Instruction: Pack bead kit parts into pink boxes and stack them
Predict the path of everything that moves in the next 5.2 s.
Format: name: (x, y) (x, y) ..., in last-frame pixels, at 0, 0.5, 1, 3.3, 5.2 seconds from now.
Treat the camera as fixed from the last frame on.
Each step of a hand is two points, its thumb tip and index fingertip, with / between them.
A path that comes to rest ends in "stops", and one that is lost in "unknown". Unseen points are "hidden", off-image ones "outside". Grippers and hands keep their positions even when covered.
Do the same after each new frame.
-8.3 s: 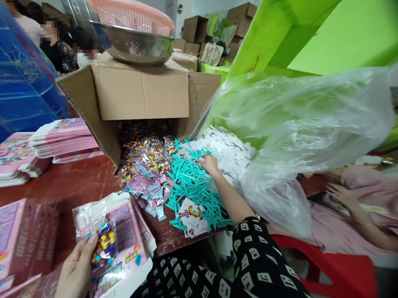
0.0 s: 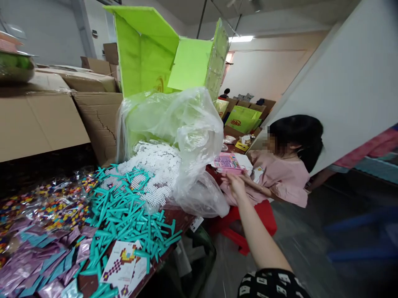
pink plastic colander: (7, 41) (7, 41) (7, 41) (324, 40) hidden
bundle of flat pink boxes: (228, 163) (224, 180) (224, 180) (224, 180) hidden
right hand: (226, 170)/(226, 173) (187, 252)/(183, 244) outside outside unknown

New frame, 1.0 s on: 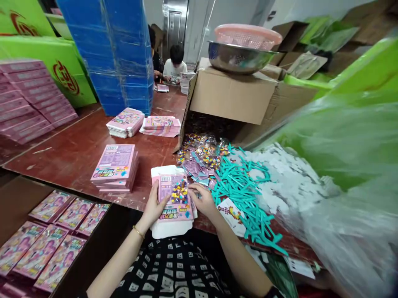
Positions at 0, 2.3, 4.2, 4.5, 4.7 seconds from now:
clear bag of colorful beads: (179, 193) hidden hidden hidden (192, 191)
pink bead kit box: (171, 201) hidden hidden hidden (186, 201)
pink plastic colander: (248, 37) hidden hidden hidden outside

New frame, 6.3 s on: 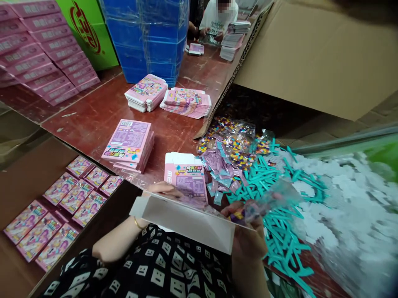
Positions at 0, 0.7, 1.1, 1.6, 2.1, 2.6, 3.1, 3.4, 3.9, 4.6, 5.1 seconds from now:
clear bag of colorful beads: (252, 211) (272, 201) (251, 199) outside (266, 296) (240, 247) (222, 214) (216, 217) (227, 215) (237, 225) (226, 215)
pink bead kit box: (183, 219) (172, 205) (179, 198) (182, 194) (182, 188) stops
white pattern card: hidden hidden hidden (262, 235) (262, 235) (262, 235) (253, 222) (262, 221) (357, 207) (253, 212) (243, 205)
white plastic pegboard: hidden hidden hidden hidden hidden hidden hidden hidden hidden (235, 185) (226, 183)
left hand: (164, 208)/(168, 190) (168, 210)/(167, 191) (175, 189)/(165, 179) (192, 201)/(176, 167) (252, 292)/(234, 269) (254, 258)/(239, 243) (229, 222)/(218, 212) (225, 222)/(210, 212) (234, 211)/(226, 203) (255, 213)/(237, 193) (245, 207)/(229, 188)
right hand: (239, 221)/(235, 213) (264, 200)/(279, 199) (256, 200)/(263, 193) outside outside/(288, 276) (329, 259)/(317, 247) (248, 221)/(258, 215) (271, 216)/(270, 220) (375, 198)/(381, 202) (249, 209)/(249, 202) (310, 202)/(307, 198)

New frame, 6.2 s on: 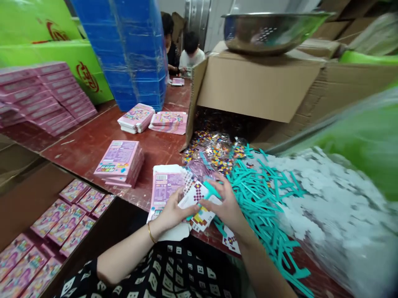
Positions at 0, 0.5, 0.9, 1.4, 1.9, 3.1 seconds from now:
clear bag of colorful beads: hidden hidden (170, 193) (158, 187) hidden hidden
pink bead kit box: (167, 195) (167, 202) (169, 197) (172, 190) (170, 185) (171, 210)
white pattern card: (196, 199) (182, 179) (187, 204) hidden hidden hidden
white plastic pegboard: (188, 179) (184, 165) hidden hidden hidden hidden
teal plastic tool: (211, 190) (191, 175) (212, 197) (161, 211) hidden (197, 229)
left hand: (200, 205)/(195, 190) (166, 189)/(157, 178) unknown
right hand: (199, 202)/(209, 180) (189, 169)/(189, 168) (196, 199)/(201, 178) (174, 191)/(166, 189) (233, 208)/(227, 207) (214, 242)/(206, 223)

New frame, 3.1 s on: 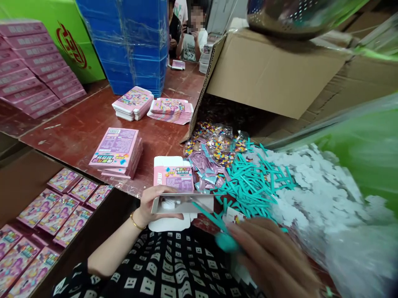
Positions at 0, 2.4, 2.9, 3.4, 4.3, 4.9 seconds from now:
pink bead kit box: (182, 204) (162, 166) (111, 142) stops
pink bead kit box: (174, 177) (174, 177) (174, 177) (172, 191) (194, 202) (181, 205)
left hand: (181, 219)/(165, 193) (147, 169)/(139, 153) (103, 135)/(106, 139) unknown

